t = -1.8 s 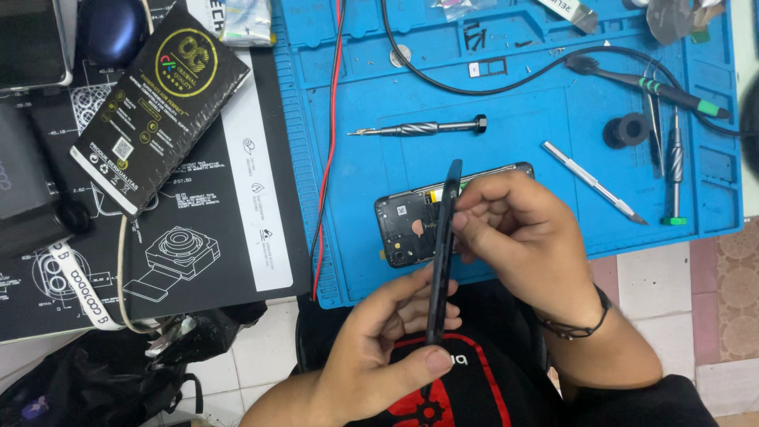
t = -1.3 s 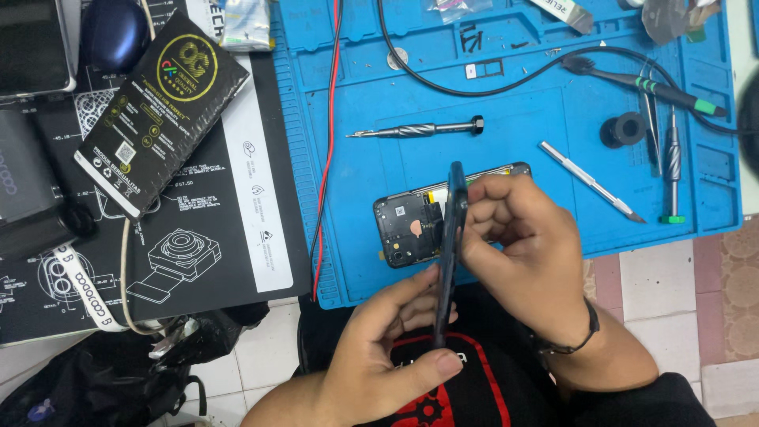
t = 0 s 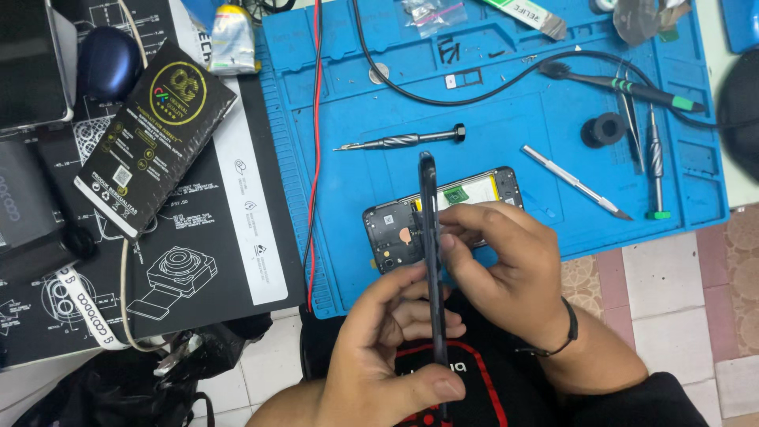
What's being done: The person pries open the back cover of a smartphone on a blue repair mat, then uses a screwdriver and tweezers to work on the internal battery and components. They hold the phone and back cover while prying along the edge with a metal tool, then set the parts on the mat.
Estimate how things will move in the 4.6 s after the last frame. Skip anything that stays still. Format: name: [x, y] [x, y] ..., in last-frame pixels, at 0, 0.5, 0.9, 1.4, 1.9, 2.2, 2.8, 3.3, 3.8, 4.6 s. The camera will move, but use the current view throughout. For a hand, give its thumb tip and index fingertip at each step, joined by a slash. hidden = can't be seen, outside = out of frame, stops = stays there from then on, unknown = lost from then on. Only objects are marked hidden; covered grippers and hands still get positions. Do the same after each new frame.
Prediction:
black phone back cover: [433, 279] [270, 261] [287, 270] [347, 260] [344, 274] [354, 290] [293, 319] [203, 291] [304, 263] [502, 251]
black and green cleaning brush: [619, 85] [619, 85] [610, 82] [551, 158] [474, 257] [468, 217] [417, 233] [608, 119] [564, 192] [643, 293]
left hand: [452, 388]/[420, 267] [289, 310]/[281, 238] [310, 320]/[295, 240] [366, 323]/[344, 237] [360, 345]/[359, 249] [360, 367]/[376, 272] [291, 412]/[341, 319] [193, 371]/[254, 288] [282, 349]/[314, 256] [483, 350]/[482, 235]
right hand: [447, 234]/[444, 211] [547, 177]/[550, 162] [628, 109]/[637, 95] [684, 130]/[699, 100] [504, 264]/[456, 247] [513, 218]/[461, 205] [453, 246]/[404, 240] [642, 145]/[628, 109] [589, 214]/[576, 174] [642, 313]/[640, 287]

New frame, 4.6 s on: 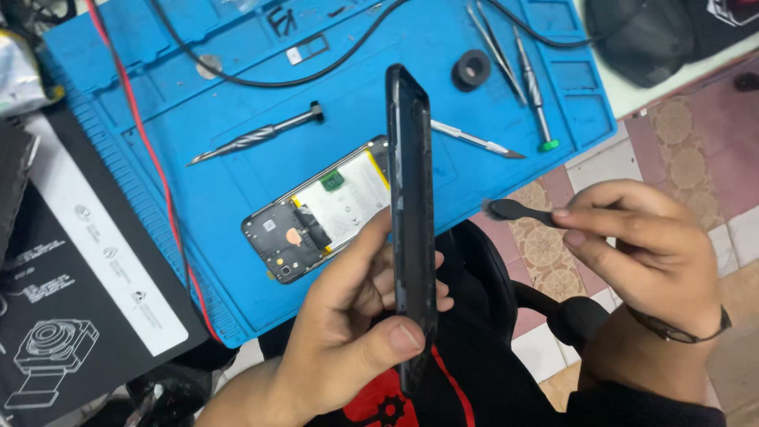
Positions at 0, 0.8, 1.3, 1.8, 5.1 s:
black phone back cover: [412, 225] [417, 257] [231, 272] [119, 278] hidden
black and green cleaning brush: [569, 222] [555, 174] [494, 60] [494, 78] [494, 78]
left hand: [407, 336]/[395, 211] [421, 381]/[401, 234] [223, 365]/[271, 245] [121, 314]/[161, 246] unknown
right hand: [573, 241]/[565, 217] [551, 194]/[554, 164] [492, 102]/[495, 79] [572, 72]/[578, 63] outside

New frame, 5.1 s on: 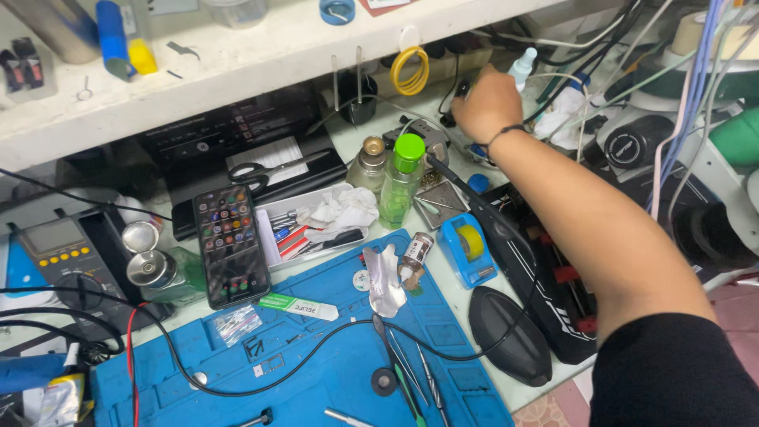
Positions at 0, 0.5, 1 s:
small round blue parts container: [337, 11] [365, 5] [404, 163]
right hand: [450, 94]/[472, 88] [360, 28]/[386, 16] [372, 272]/[348, 205]

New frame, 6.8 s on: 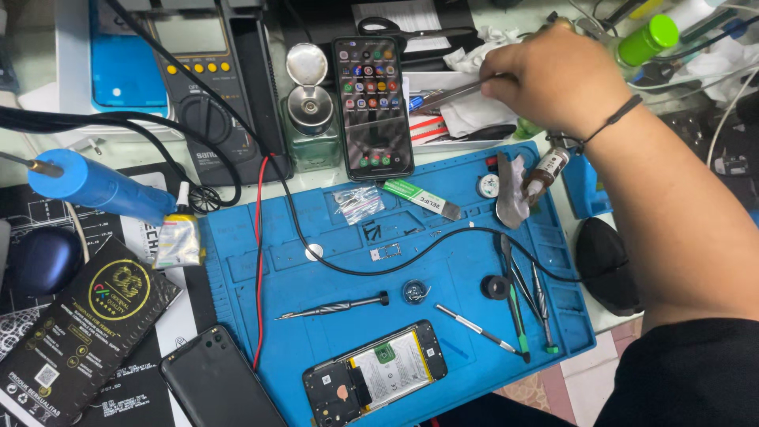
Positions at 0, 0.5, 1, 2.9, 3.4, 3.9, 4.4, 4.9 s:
long steel tweezers: [457, 93] [622, 56] hidden [629, 342] outside [512, 298] [502, 287] [532, 294]
right hand: [490, 91]/[494, 76] [684, 5]/[659, 9] unknown

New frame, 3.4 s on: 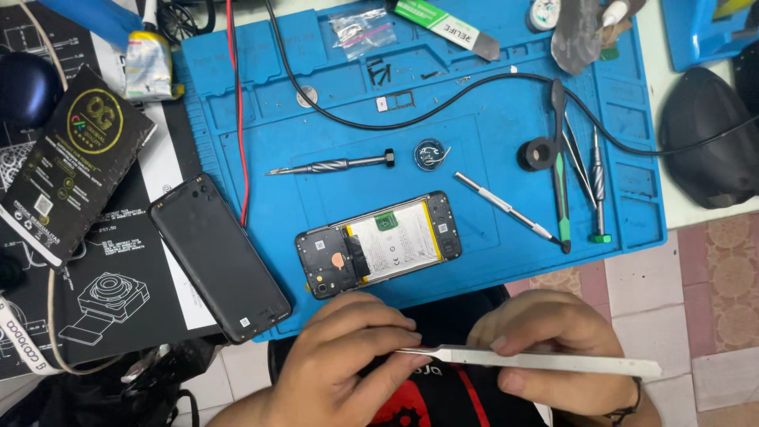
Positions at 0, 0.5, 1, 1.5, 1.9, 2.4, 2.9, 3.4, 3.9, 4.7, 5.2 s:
long steel tweezers: [534, 361] [555, 186] [543, 174] [581, 178] [595, 169] [549, 159] [536, 165] [535, 166] [534, 167] [542, 159] [572, 150]
left hand: [419, 371]/[413, 340] [209, 330]/[179, 315] [198, 309]/[177, 301] [203, 315]/[171, 307] [267, 299]/[228, 274] [409, 202]/[390, 63] [426, 180]/[420, 42] [426, 178]/[413, 40] [425, 178]/[410, 43] [427, 182]/[405, 40] [256, 272]/[183, 208]
right hand: [503, 380]/[500, 345] [497, 179]/[509, 162] [482, 166]/[494, 154] [525, 176]/[538, 168] [546, 166]/[555, 158] [490, 155]/[503, 141] [479, 159]/[491, 145] [478, 162]/[489, 147] [475, 168]/[486, 154] [493, 157]/[503, 144] [566, 149]/[553, 145]

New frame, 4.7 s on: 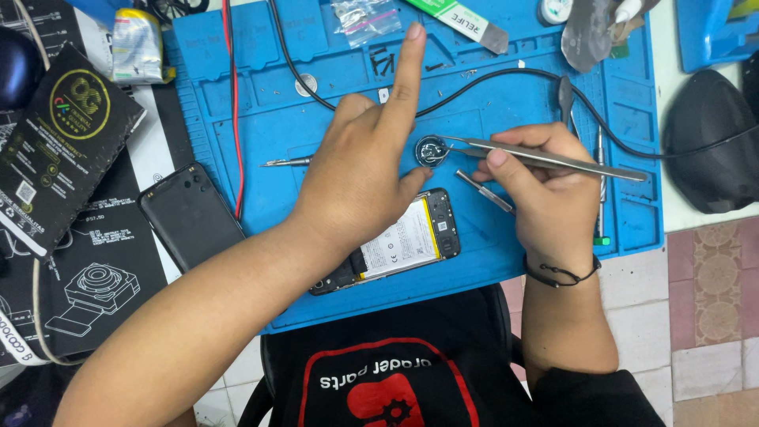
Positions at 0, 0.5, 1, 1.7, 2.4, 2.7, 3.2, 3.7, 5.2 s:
black phone back cover: [197, 223] [197, 223] [257, 234] [264, 248] [290, 178] [362, 133] [365, 137] [376, 134] [360, 272]
long steel tweezers: [543, 158] [574, 149] [590, 130] [550, 202] [556, 191] [534, 213] [521, 219] [534, 210] [546, 249]
left hand: [426, 177]/[411, 30] [251, 265]/[175, 198] [269, 253]/[129, 213] [268, 271]/[233, 204] [325, 208]/[358, 175] [392, 165]/[392, 129] [401, 168]/[386, 113] [410, 173]/[356, 86] [355, 313]/[347, 204]
right hand: [494, 154]/[505, 141] [569, 148]/[556, 143] [593, 141]/[585, 140] [545, 206]/[535, 193] [509, 168]/[522, 165] [485, 183]/[502, 172] [472, 184]/[489, 171] [482, 182]/[499, 169] [529, 247]/[490, 209]

